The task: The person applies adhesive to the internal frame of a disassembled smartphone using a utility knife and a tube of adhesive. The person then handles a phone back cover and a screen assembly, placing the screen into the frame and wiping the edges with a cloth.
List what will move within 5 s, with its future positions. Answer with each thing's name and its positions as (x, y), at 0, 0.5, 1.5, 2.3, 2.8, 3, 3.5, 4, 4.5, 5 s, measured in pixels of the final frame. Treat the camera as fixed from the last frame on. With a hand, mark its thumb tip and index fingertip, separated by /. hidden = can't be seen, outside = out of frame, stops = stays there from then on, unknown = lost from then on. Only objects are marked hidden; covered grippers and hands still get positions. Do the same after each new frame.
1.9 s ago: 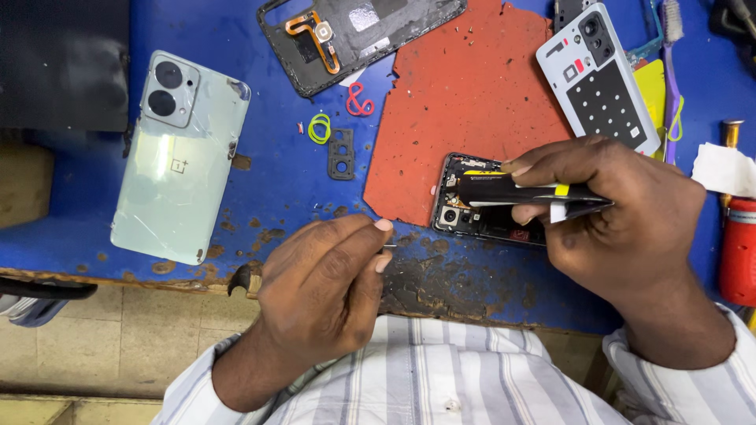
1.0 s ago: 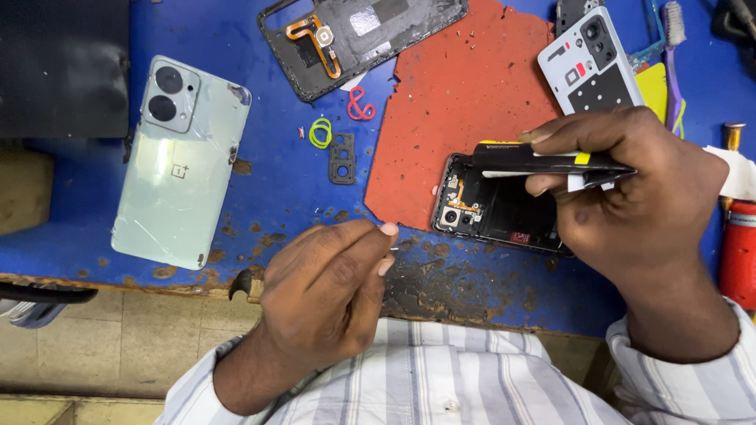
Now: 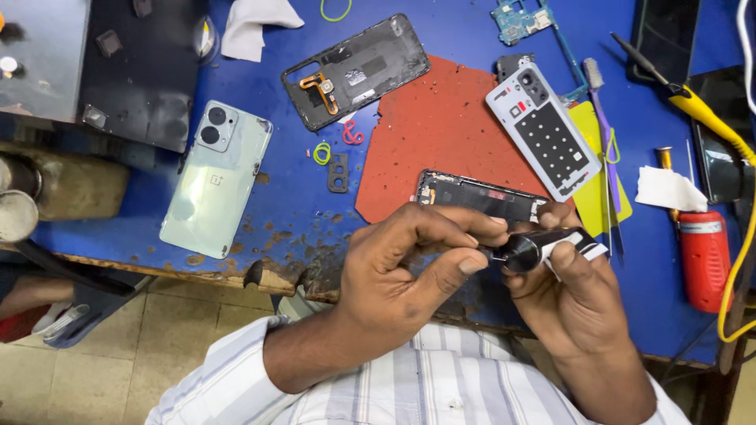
black and yellow adhesive tube: (550, 247) (540, 249) (534, 247) (530, 249) (526, 249) (541, 250) (485, 276) (311, 145) (267, 164) (267, 164)
black tube cap with pin: (484, 254) (485, 257) (478, 252) (472, 253) (472, 254) (463, 247) (412, 289) (379, 228) (348, 170) (319, 117)
mint phone back cover with grey and black inner side: (543, 132) (543, 132) (543, 132) (543, 132) (543, 132) (543, 132) (543, 132) (534, 134) (537, 133) (485, 228)
left hand: (473, 256)/(463, 248) (474, 255)/(461, 250) (465, 252)/(456, 248) (459, 249)/(450, 248) (460, 251)/(451, 250) (459, 249)/(446, 242) (478, 325)/(486, 246) (317, 165)/(296, 93) (319, 161)/(286, 108) (465, 293)/(451, 164)
right hand: (567, 247)/(552, 230) (551, 246)/(537, 226) (544, 241)/(526, 225) (539, 242)/(523, 224) (539, 243)/(521, 228) (545, 251)/(548, 230) (517, 271)/(481, 220) (532, 170)/(568, 116) (522, 179)/(563, 113) (490, 276)/(512, 205)

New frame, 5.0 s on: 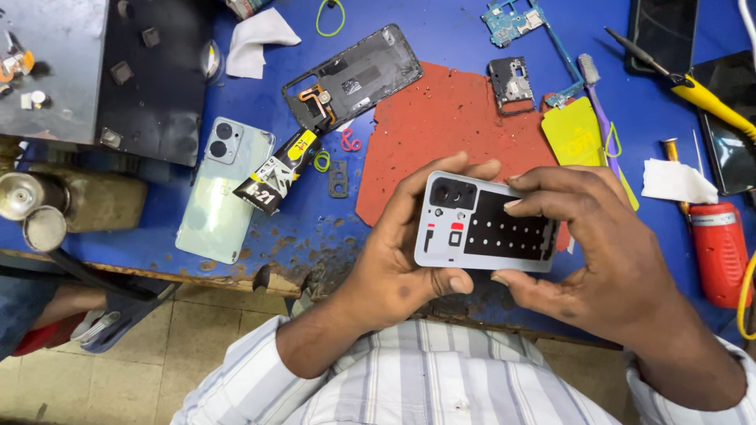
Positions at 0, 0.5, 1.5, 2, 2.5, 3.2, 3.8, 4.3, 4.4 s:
mint phone back cover with grey and black inner side: (488, 223) (487, 230) (478, 208) (461, 211) (458, 227) (461, 236) (433, 208) (430, 210) (415, 205)
left hand: (470, 287)/(454, 163) (482, 294)/(460, 193) (485, 264)/(454, 186) (439, 273)/(410, 168) (419, 288)/(400, 172) (429, 298)/(414, 189) (399, 269)/(368, 161) (397, 274)/(364, 162) (383, 268)/(344, 160)
right hand: (500, 272)/(517, 200) (478, 252)/(484, 230) (488, 280)/(504, 256) (720, 137)/(716, 137) (593, 220)/(596, 208) (534, 238)/(552, 220) (614, 239)/(620, 228) (595, 238)/(595, 238) (636, 221)/(634, 215)

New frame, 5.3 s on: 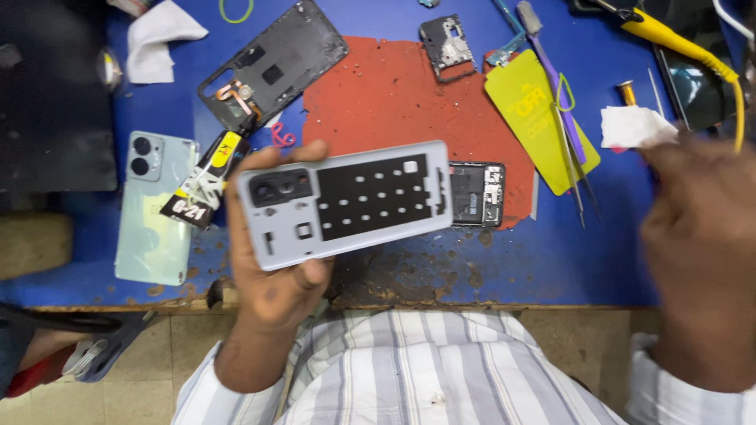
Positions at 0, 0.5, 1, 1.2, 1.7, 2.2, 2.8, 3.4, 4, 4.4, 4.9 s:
mint phone back cover with grey and black inner side: (346, 204) (444, 247) (442, 260) (443, 252) (499, 176) (450, 188) (445, 192) (442, 197) stops
left hand: (321, 271)/(274, 163) (395, 305)/(401, 169) (391, 305)/(419, 175) (376, 289)/(397, 162) (332, 214)/(315, 160) (337, 209)/(323, 165) (374, 229)/(373, 161) (383, 230)/(380, 160) (381, 235)/(380, 170) (381, 236)/(380, 170) (373, 224)/(381, 168)
right hand: (655, 174)/(657, 168) (570, 205)/(529, 197) (522, 230)/(464, 270) (527, 238)/(448, 250) (546, 226)/(503, 179) (478, 238)/(449, 203) (478, 241)/(452, 211) (478, 243)/(449, 215) (473, 250)/(450, 219) (474, 249)/(451, 220) (479, 255)/(434, 232)

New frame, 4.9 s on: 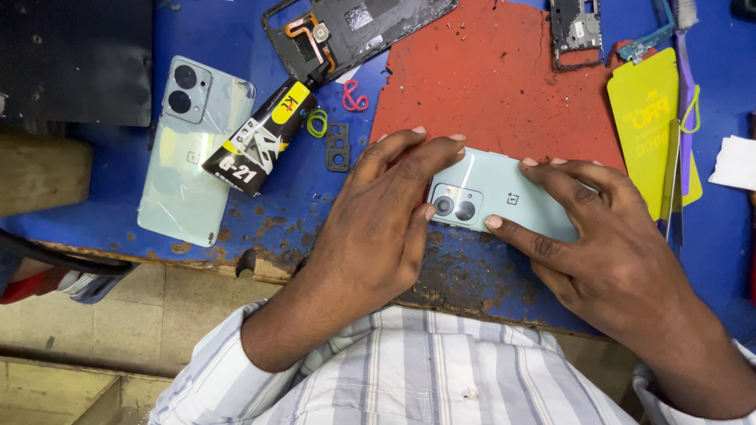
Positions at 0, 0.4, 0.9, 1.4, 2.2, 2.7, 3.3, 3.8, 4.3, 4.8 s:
mint phone back cover with grey and black inner side: (509, 197) (510, 194) (512, 186) (513, 188) (514, 215) (522, 231) (517, 215) (521, 236) (513, 244) (512, 246)
black smartphone body with screen: (509, 198) (509, 198) (511, 192) (513, 197) (520, 231) (534, 246) (528, 232) (533, 259) (525, 269) (525, 275)
left hand: (426, 207)/(454, 147) (422, 206)/(447, 144) (342, 188)/(354, 201) (400, 186)/(403, 165) (466, 191)/(484, 163) (482, 222)/(500, 197) (472, 213)/(488, 147) (496, 228)/(517, 174) (500, 236)/(530, 178) (506, 241)/(534, 184)
right hand: (526, 259)/(488, 227) (503, 257)/(488, 220) (511, 239)/(495, 210) (512, 237)/(495, 207) (506, 253)/(496, 228) (527, 273)/(550, 234) (562, 227)/(590, 184) (472, 257)/(519, 189) (466, 258)/(519, 205) (465, 257)/(522, 215)

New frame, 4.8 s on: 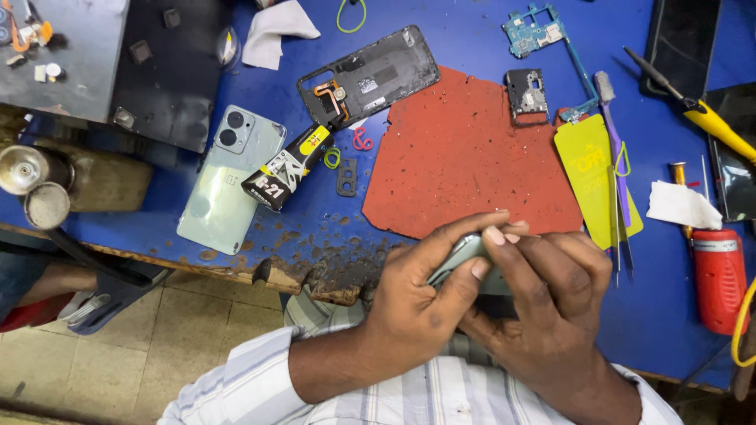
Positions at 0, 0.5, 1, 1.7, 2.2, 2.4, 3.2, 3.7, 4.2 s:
mint phone back cover with grey and black inner side: (487, 267) (494, 261) (503, 258) (490, 219) (487, 215) (489, 216) (492, 242) (496, 262) (493, 265)
black smartphone body with screen: (487, 267) (494, 261) (503, 258) (490, 219) (487, 215) (489, 216) (491, 240) (497, 256) (493, 260)
left hand: (481, 260)/(500, 216) (492, 261)/(509, 210) (483, 268)/(496, 180) (459, 219)/(455, 152) (448, 204)/(444, 150) (449, 207)/(448, 151) (448, 222)/(474, 188) (433, 257)/(453, 220) (432, 248)/(441, 237)
right hand: (451, 284)/(493, 240) (463, 280)/(510, 237) (467, 275)/(508, 214) (480, 261)/(478, 241) (483, 248)/(473, 231) (484, 251)/(473, 234) (484, 286)/(484, 269) (535, 279)/(547, 255) (530, 287)/(536, 270)

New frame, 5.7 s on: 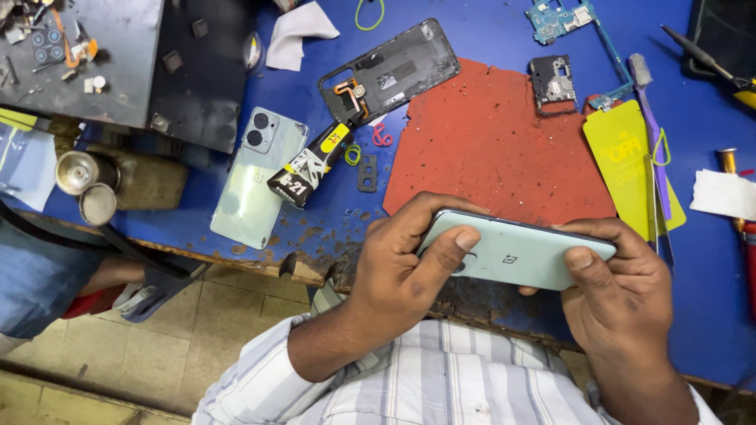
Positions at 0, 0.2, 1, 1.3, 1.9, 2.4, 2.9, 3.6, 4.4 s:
mint phone back cover with grey and black inner side: (515, 253) (515, 249) (515, 243) (504, 235) (502, 231) hidden hidden hidden hidden
black smartphone body with screen: (515, 249) (515, 247) (515, 243) (504, 236) (499, 237) (487, 243) (480, 246) (483, 244) (507, 229)
left hand: (469, 230)/(477, 220) (479, 240)/(485, 196) (495, 277)/(478, 177) (491, 266)/(469, 167) (432, 224)/(453, 145) (474, 226)/(470, 197) (462, 223)/(456, 203) (476, 225)/(465, 207) (474, 238)/(467, 190)
right hand: (577, 250)/(563, 234) (582, 243)/(567, 225) (567, 225)/(544, 208) (501, 294)/(509, 229) (507, 280)/(498, 228) (534, 268)/(494, 230) (501, 273)/(507, 231) (508, 270)/(527, 222) (533, 257)/(570, 189)

